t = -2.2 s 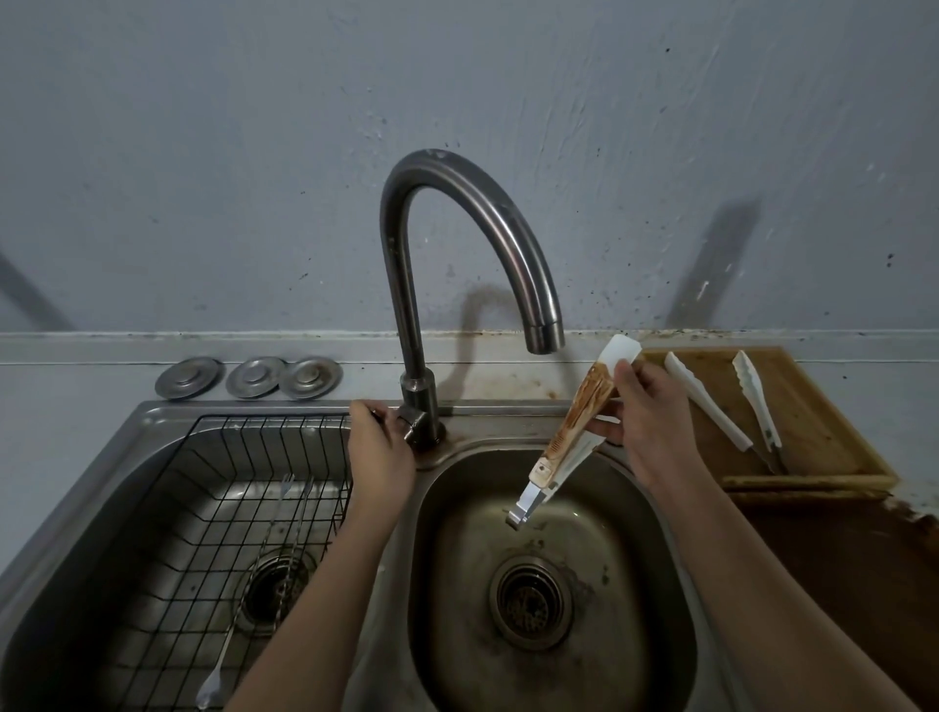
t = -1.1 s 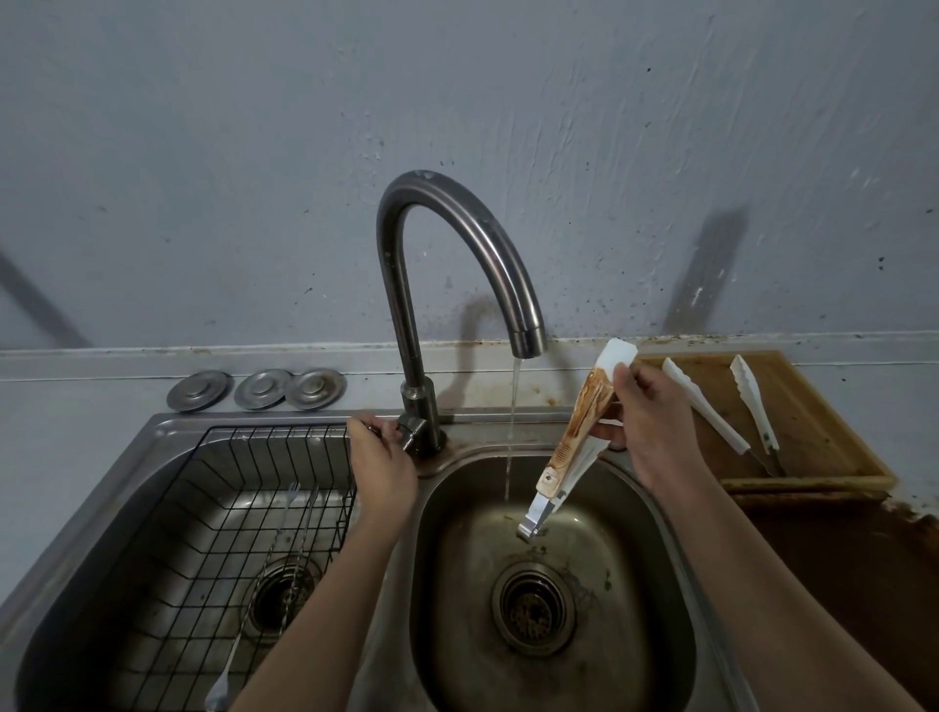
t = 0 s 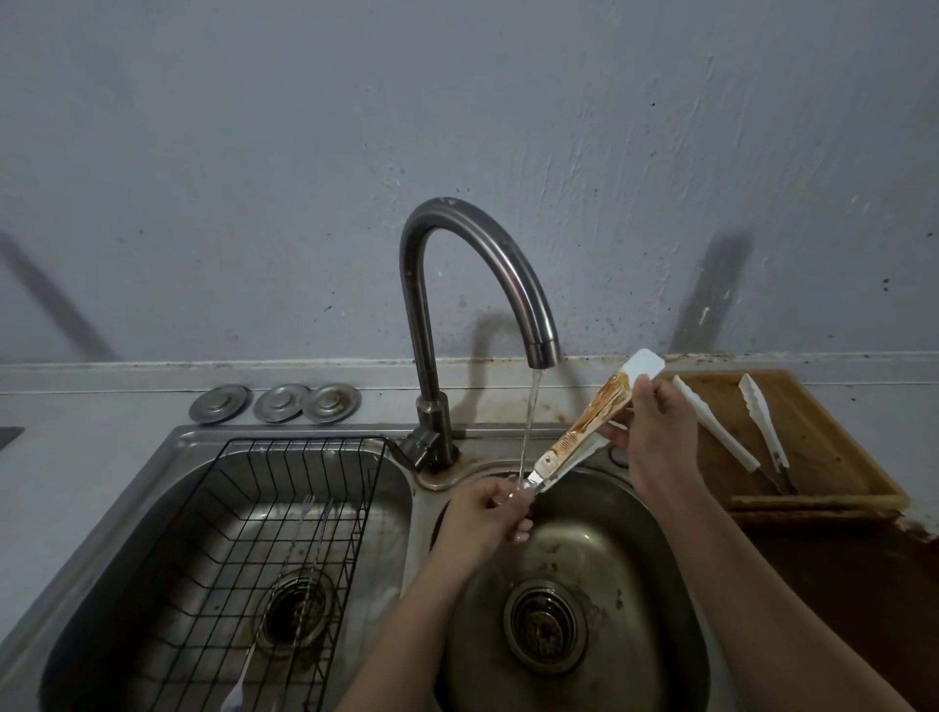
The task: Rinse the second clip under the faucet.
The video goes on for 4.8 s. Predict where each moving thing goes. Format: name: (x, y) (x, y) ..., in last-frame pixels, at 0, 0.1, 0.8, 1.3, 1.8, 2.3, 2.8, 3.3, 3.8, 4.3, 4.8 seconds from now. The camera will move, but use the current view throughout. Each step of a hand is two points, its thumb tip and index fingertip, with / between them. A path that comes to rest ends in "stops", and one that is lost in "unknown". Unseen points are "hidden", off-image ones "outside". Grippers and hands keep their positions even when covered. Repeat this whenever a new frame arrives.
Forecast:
white plastic tongs with metal hinge: (578, 435) (579, 436) (554, 459) (550, 480) (552, 460) (542, 458) (515, 487) (530, 498) (541, 512) (558, 519) (550, 497)
left hand: (530, 493)/(533, 503) (533, 482)/(537, 519) (506, 495)/(521, 517) (503, 525)/(516, 536) (521, 515)/(531, 528) (530, 506)/(539, 513) (546, 499)/(547, 499) (510, 470)/(531, 483) (523, 489)/(551, 507) (539, 506)/(553, 501) (493, 464)/(492, 444)
right hand: (640, 377)/(619, 384) (640, 376)/(621, 384) (551, 461)/(541, 461) (511, 501)/(510, 500) (531, 485)/(517, 469) (556, 470)/(547, 498) (541, 497)/(535, 525) (544, 490)/(547, 535) (560, 497)/(584, 540) (580, 498)/(601, 542) (589, 493)/(594, 514)

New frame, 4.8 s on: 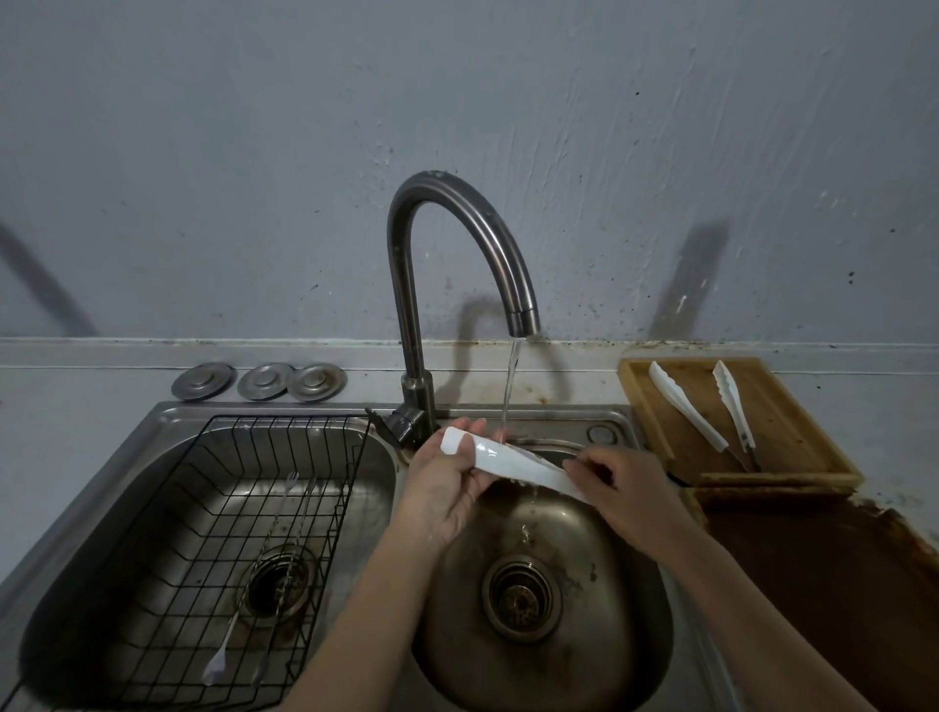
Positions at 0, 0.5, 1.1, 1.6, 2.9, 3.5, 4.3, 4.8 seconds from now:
white plastic tongs with metal hinge: (528, 468) (573, 465) (560, 487) (552, 488) (586, 465) (531, 427) (493, 456) (493, 454)
left hand: (475, 437)/(474, 419) (480, 443)/(497, 446) (479, 452)/(497, 429) (490, 476)/(486, 444) (479, 429)/(491, 410) (502, 440)/(529, 433) (494, 467)/(511, 462) (501, 456)/(518, 452)
right hand: (566, 464)/(570, 484) (601, 451)/(603, 492) (579, 486)/(582, 515) (569, 499)/(571, 519) (577, 498)/(581, 528) (519, 478)/(511, 470) (502, 478)/(507, 458) (514, 448)/(527, 498)

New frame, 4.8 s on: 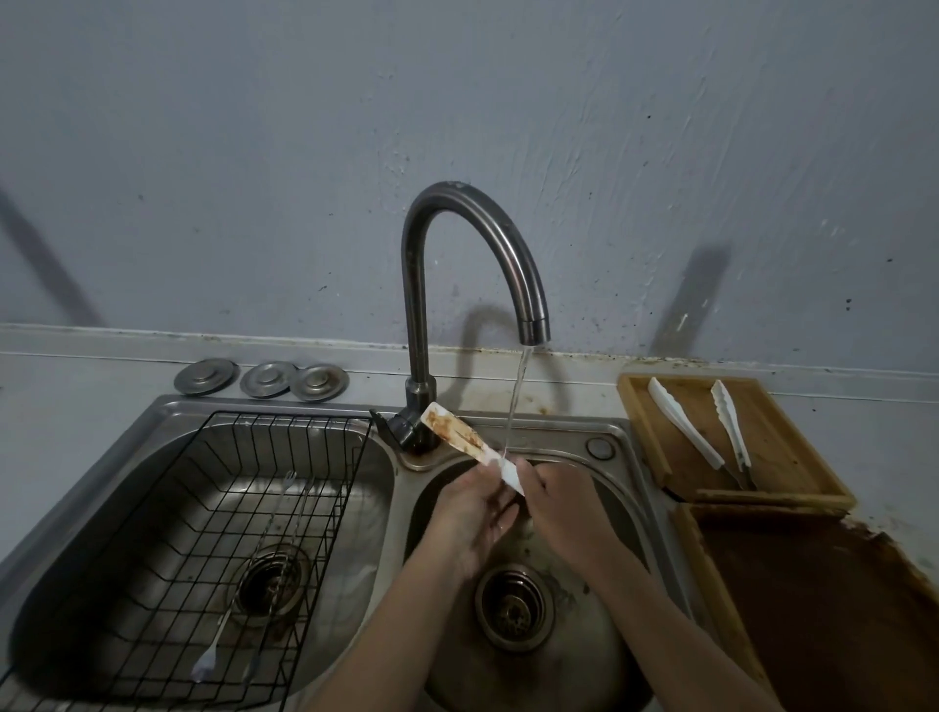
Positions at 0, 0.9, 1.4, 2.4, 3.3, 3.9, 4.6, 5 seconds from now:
white plastic tongs with metal hinge: (494, 461) (522, 492) (554, 501) (572, 488) (557, 473) (529, 479) (543, 519) (542, 515)
left hand: (502, 463)/(518, 460) (521, 472)/(527, 470) (476, 465)/(497, 470) (469, 451)/(488, 458) (453, 436)/(471, 435) (489, 431)/(490, 423) (521, 475)/(506, 456) (491, 413)/(510, 423)
right hand: (515, 456)/(527, 506) (539, 469)/(558, 520) (585, 476)/(612, 526) (587, 508)/(615, 531) (553, 504)/(575, 509) (532, 518)/(556, 467) (546, 484)/(534, 545) (540, 481)/(531, 538)

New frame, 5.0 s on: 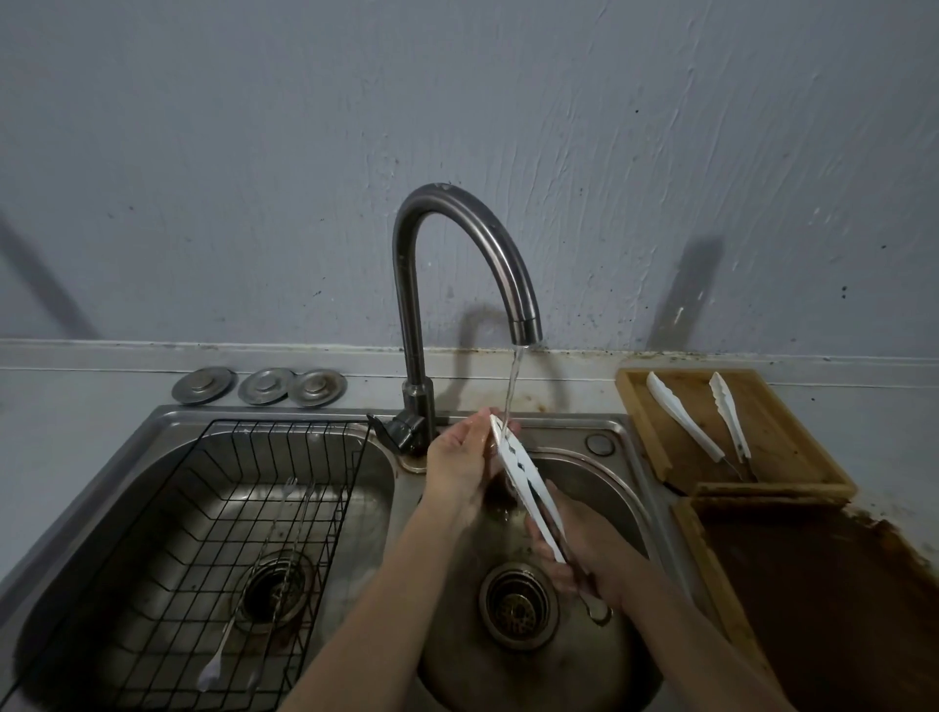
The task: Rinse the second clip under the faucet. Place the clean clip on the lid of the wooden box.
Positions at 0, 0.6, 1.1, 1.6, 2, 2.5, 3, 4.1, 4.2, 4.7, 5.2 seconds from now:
white plastic tongs with metal hinge: (541, 514) (537, 526) (499, 474) (498, 462) (479, 475) (511, 452) (525, 448) (562, 512) (589, 463) (705, 421) (697, 419)
left hand: (488, 413)/(507, 423) (470, 447)/(486, 456) (494, 514)/(503, 514) (439, 491)/(453, 484) (409, 432)/(428, 458) (387, 431)/(373, 416) (388, 419)/(375, 400) (451, 475)/(389, 437) (511, 489)/(466, 436) (650, 455)/(664, 434) (640, 451)/(643, 423)
right hand: (539, 480)/(532, 537) (534, 495)/(514, 537) (500, 411)/(499, 387) (529, 413)/(529, 415) (474, 487)/(501, 462) (506, 442)/(492, 472) (540, 425)/(504, 474) (563, 494)/(579, 538) (596, 460)/(612, 507) (703, 431)/(726, 419) (702, 414)/(705, 398)

